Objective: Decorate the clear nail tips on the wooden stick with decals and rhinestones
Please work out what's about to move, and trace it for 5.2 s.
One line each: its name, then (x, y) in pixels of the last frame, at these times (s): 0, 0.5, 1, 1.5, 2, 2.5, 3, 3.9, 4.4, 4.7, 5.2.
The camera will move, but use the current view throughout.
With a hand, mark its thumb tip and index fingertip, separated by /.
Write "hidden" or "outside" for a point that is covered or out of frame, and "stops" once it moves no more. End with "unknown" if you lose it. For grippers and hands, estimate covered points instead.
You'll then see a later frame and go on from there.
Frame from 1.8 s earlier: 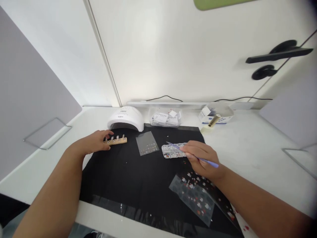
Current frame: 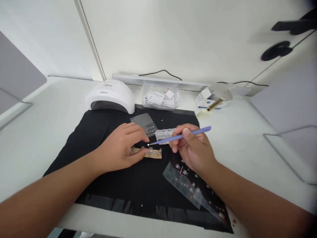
purple tweezers: (180, 137) (180, 137) (180, 137) (194, 141) (194, 166) (192, 173) (192, 175) (193, 176) stops
left hand: (147, 147)/(148, 144) (148, 146)/(147, 146) (147, 144)/(146, 147) (144, 140)/(145, 144) (146, 139)/(147, 142) (145, 140)/(149, 143) (147, 143)/(150, 146) (147, 145)/(149, 148) stops
right hand: (182, 127)/(176, 133) (182, 128)/(175, 133) (184, 127)/(177, 135) (201, 138)/(187, 138) (193, 175)/(176, 165) (189, 186)/(175, 173) (188, 187)/(176, 176) (189, 188)/(176, 179) (191, 192)/(177, 179) (191, 190)/(176, 177) (189, 189)/(176, 176)

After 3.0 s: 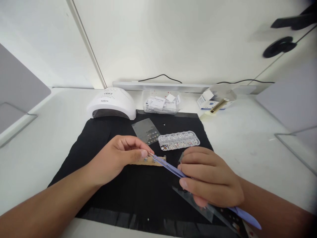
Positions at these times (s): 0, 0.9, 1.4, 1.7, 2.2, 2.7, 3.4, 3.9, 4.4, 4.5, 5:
purple tweezers: (201, 188) (202, 189) (202, 190) (203, 191) (202, 192) (203, 193) (201, 167) (203, 158) (200, 158) (198, 158) (196, 158)
tiny silver rhinestone: hidden hidden hidden hidden hidden hidden (152, 148) (156, 152) (156, 157) (155, 159) hidden
left hand: (150, 152)/(153, 155) (150, 154)/(152, 157) (151, 155)/(151, 159) (151, 155)/(151, 159) (151, 156)/(151, 158) (151, 159)/(151, 159) (140, 158)/(145, 150) (146, 159)/(149, 161) (151, 161)/(150, 160) (152, 163)/(152, 160) (153, 162)/(153, 162)
right hand: (198, 203)/(183, 188) (199, 204)/(183, 192) (201, 209)/(185, 191) (201, 206)/(183, 189) (199, 205)/(183, 188) (199, 204)/(182, 188) (195, 172)/(182, 165) (197, 158)/(185, 156) (193, 159)/(183, 160) stops

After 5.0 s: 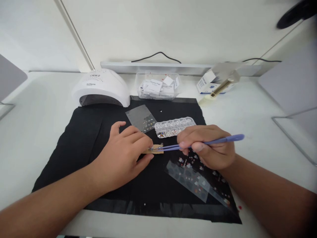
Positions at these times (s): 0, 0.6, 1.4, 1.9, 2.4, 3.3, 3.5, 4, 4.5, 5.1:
purple tweezers: (196, 145) (197, 146) (204, 132) (201, 123) (199, 123) hidden hidden (220, 163) (216, 164) (213, 163)
wooden stick with nail tips: (145, 150) (149, 150) (147, 149) (145, 149) (137, 148) (120, 138) (120, 136) (115, 126) (122, 135) (121, 135)
left hand: (149, 150)/(149, 150) (148, 151)/(149, 154) (148, 151)/(152, 147) (139, 149)/(148, 141) (130, 147)/(138, 140) (112, 139)/(120, 131) (110, 140)/(119, 129) (110, 130)/(113, 121) (125, 134)/(119, 128) (120, 134)/(120, 126)
right hand: (192, 146)/(180, 149) (190, 147)/(180, 151) (206, 126)/(194, 130) (197, 118)/(187, 121) (198, 117)/(188, 122) unknown

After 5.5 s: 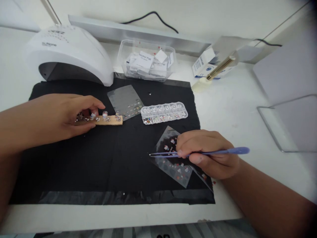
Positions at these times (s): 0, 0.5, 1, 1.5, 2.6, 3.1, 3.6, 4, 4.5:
purple tweezers: (199, 153) (199, 154) (202, 151) (202, 132) (182, 127) stops
wooden stick with nail tips: (100, 120) (100, 121) (100, 121) (126, 136) (140, 140) stops
tiny silver rhinestone: (150, 155) (150, 153) (150, 152) (151, 143) (143, 141) hidden hidden hidden hidden
left hand: (97, 119)/(99, 108) (95, 120)/(100, 109) (95, 119)/(100, 110) (119, 135)/(128, 127) (133, 143)/(144, 140) (134, 142)/(145, 139) (140, 145)/(143, 140) (141, 143)/(144, 141) (140, 142)/(142, 142)
right hand: (189, 157)/(178, 159) (190, 156)/(180, 161) (193, 153)/(180, 158) (207, 124)/(195, 131) (182, 113)/(177, 127) (180, 113)/(176, 125) (188, 112)/(179, 126) stops

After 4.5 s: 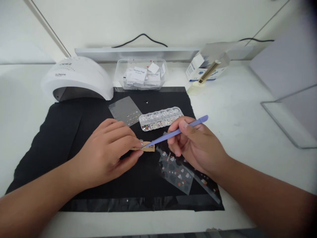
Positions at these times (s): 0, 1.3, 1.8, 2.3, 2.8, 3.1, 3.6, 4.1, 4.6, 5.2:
purple tweezers: (174, 134) (206, 148) (203, 149) (204, 150) (203, 149) (205, 148) (205, 151) (205, 151) stops
wooden stick with nail tips: (138, 147) (127, 140) stops
left hand: (138, 149)/(139, 149) (120, 142)/(122, 140) stops
right hand: (178, 118)/(172, 131) (193, 146)/(188, 160) (189, 148)/(185, 161) (192, 149)/(186, 162) (191, 150)/(188, 160) (191, 148)/(189, 158) (192, 152)/(188, 160) (191, 152)/(187, 160) (194, 150)/(188, 158) (194, 152)/(190, 161)

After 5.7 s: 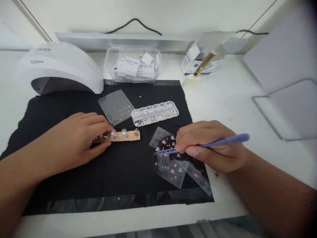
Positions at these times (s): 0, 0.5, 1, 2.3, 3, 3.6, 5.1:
purple tweezers: (201, 146) (202, 147) (201, 148) (206, 151) (212, 166) (212, 161) (170, 128)
wooden stick with nail tips: (118, 136) (119, 136) (119, 136) (118, 136) (119, 136) (118, 136) (129, 137)
left hand: (110, 136)/(112, 136) (110, 137)/(111, 136) (111, 137)/(113, 136) (110, 138)/(112, 135) (110, 138)/(112, 136) (110, 138)/(111, 136) (130, 145)/(133, 144)
right hand: (186, 148)/(181, 155) (188, 149)/(185, 157) (187, 148)/(185, 157) (189, 151)/(188, 161) (188, 166)/(193, 174) (190, 163)/(190, 171) (177, 110)/(171, 126)

